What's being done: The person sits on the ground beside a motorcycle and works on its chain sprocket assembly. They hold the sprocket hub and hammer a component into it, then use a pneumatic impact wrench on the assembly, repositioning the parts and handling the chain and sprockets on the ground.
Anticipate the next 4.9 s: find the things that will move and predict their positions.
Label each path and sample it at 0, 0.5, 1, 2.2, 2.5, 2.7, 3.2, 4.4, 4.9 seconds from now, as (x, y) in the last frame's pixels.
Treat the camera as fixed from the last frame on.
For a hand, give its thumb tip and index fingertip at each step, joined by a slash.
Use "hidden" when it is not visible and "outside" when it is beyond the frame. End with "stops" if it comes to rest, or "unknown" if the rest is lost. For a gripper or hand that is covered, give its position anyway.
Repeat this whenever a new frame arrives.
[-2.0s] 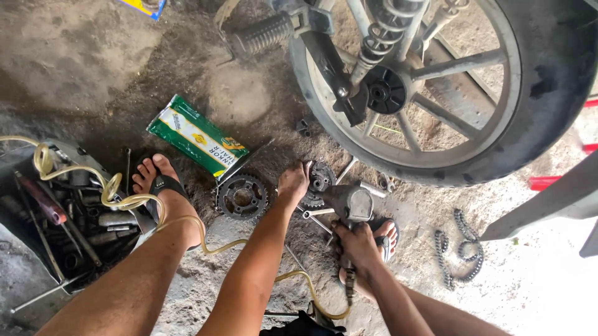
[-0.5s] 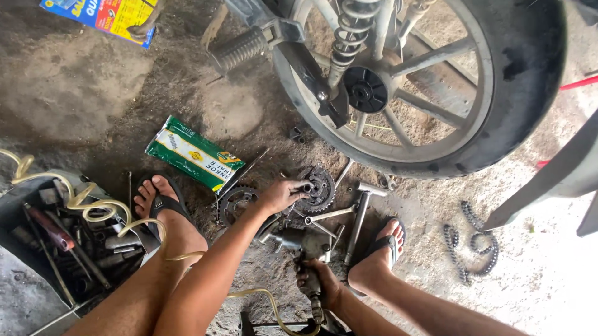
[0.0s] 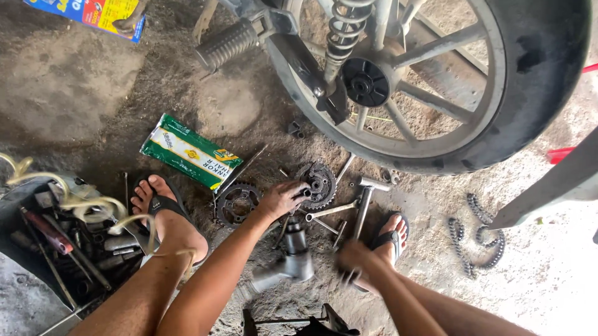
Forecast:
pneumatic impact wrench: (295, 266) (295, 266) (295, 266) (295, 266) (295, 266) (295, 266) (286, 263) (358, 209) (343, 201)
metal hammer: (362, 213) (366, 209) (335, 221) (348, 219) (360, 217) (348, 221) (348, 221) hidden hidden
small steel socket: (306, 193) (309, 194) (306, 192) (309, 196) (310, 178) (287, 174) (276, 169) (306, 190) hidden
left hand: (308, 198)/(307, 186) (309, 197)/(306, 184) (309, 196)/(306, 184) (311, 197)/(307, 190) (307, 202)/(309, 180) (291, 189)/(293, 167) (282, 174)/(281, 172) (315, 201)/(318, 184) (309, 198)/(311, 186)
right hand: (326, 256)/(334, 268) (359, 216)/(369, 221) (329, 237)/(331, 234) (336, 231)/(336, 231) (352, 224)/(366, 226) (315, 241)/(310, 247) (254, 258)/(248, 271) (344, 247)/(348, 234) (330, 242)/(340, 227)

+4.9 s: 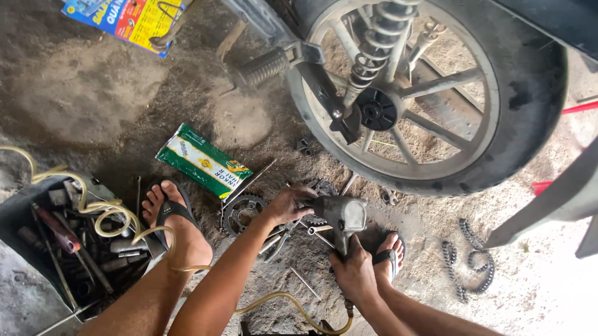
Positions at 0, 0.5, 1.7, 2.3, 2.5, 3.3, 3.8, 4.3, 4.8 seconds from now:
pneumatic impact wrench: (346, 217) (340, 214) (338, 212) (324, 209) (322, 208) (319, 209) (320, 209) (322, 213) (336, 215)
left hand: (313, 211)/(316, 200) (317, 174)/(309, 184) (322, 163)/(314, 177) (320, 167)/(312, 182) (317, 172)/(312, 183) (314, 173)/(312, 178) (313, 169)/(310, 174) (312, 172)/(309, 181) (308, 199)/(312, 193)
right hand: (334, 254)/(343, 241) (323, 243)/(323, 244) (326, 237)/(332, 243) (315, 237)/(315, 244) (315, 238)/(313, 243) (311, 240)/(314, 242) (316, 236)/(313, 240) (319, 243)/(315, 244) (323, 236)/(322, 241)

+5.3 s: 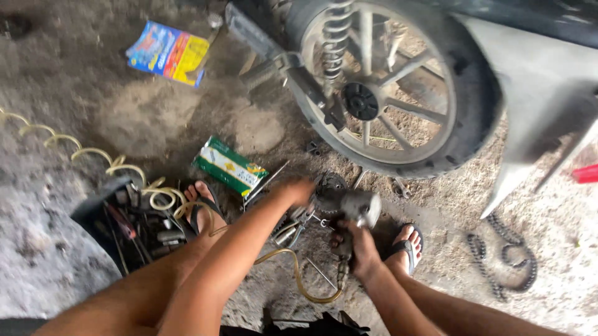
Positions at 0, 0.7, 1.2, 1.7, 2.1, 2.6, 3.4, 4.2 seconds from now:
pneumatic impact wrench: (358, 211) (330, 263) (313, 272) stops
worn dark sprocket: (329, 193) (327, 195) (328, 198) (326, 188) (329, 183) (357, 172) (365, 179) (365, 184)
round sprocket hub: (329, 191) (327, 194) (328, 196) (325, 188) (328, 184) (343, 172) (352, 178) (298, 163)
left hand: (309, 209)/(306, 196) (331, 198)/(303, 179) (328, 196)/(303, 179) (323, 193)/(301, 170) (324, 185)/(309, 172) (344, 178)/(347, 152) (354, 204)/(357, 147) (297, 173)/(301, 165)
right hand: (343, 224)/(341, 222) (334, 266)/(343, 269) (333, 199)/(342, 199) (340, 194)/(338, 193) (341, 186)/(340, 187) (350, 187)/(343, 185) (375, 168)/(346, 166) (391, 174)/(361, 167)

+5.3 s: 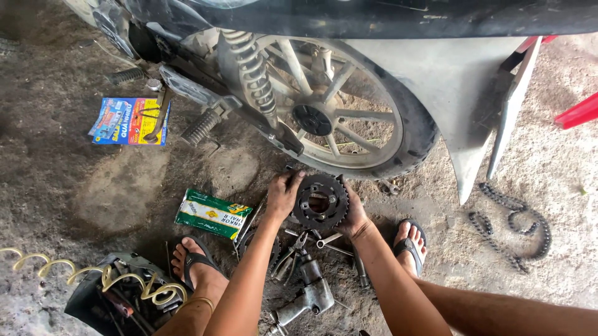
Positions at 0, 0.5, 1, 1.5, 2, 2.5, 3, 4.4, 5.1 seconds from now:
worn dark sprocket: (320, 202) (309, 198) (308, 198) (304, 203) (398, 203) (414, 204) stops
slotted steel sprocket: (254, 247) (254, 247) (254, 247) (254, 247) (254, 247) (256, 250) (271, 218) (286, 185) (288, 188)
left hand: (303, 175)/(303, 183) (290, 175)/(287, 192) (286, 174)/(282, 194) (288, 178)/(283, 193) (253, 240)/(259, 222) (260, 243)/(262, 217) (278, 213)/(269, 199) (278, 196)/(279, 194) (278, 199)/(278, 195)
right hand: (344, 177)/(318, 183) (323, 194)/(312, 193) (333, 186)/(329, 185) (326, 192)/(323, 193) (414, 190)/(416, 197) (331, 216)/(329, 208) (304, 217)/(302, 218) (320, 201)/(321, 193) (322, 202)/(323, 193)

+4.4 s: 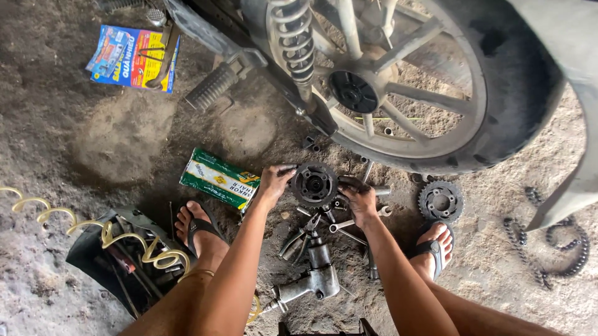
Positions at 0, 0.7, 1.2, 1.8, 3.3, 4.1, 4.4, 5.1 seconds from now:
left hand: (293, 173)/(294, 170) (292, 178)/(292, 172) (293, 180)/(291, 177) (297, 190)/(293, 187) (295, 188)/(288, 189) (279, 176)/(277, 187) (279, 170)/(279, 169) (296, 177)/(297, 169)
right hand: (340, 187)/(341, 178) (341, 187)/(343, 177) (340, 185)/(342, 181) (339, 178)/(337, 175) (340, 179)/(342, 181) (337, 203)/(343, 200) (348, 197)/(352, 192) (309, 187)/(313, 185)

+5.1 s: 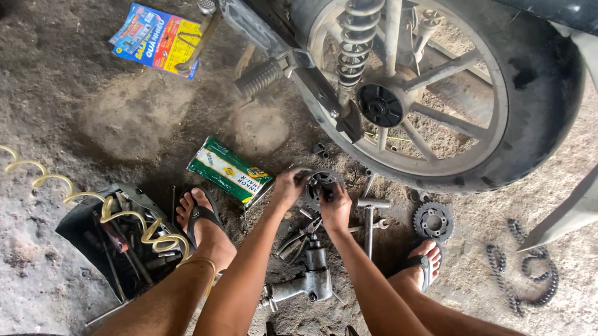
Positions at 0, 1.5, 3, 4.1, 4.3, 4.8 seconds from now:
left hand: (309, 177)/(310, 170) (316, 183)/(307, 169) (316, 193)/(293, 172) (302, 163)/(294, 157) (311, 168)/(307, 163) (334, 189)/(327, 183)
right hand: (321, 189)/(324, 187) (320, 199)/(323, 193) (337, 210)/(340, 200) (348, 195)/(349, 185) (343, 196)/(344, 185) (345, 188)/(346, 178)

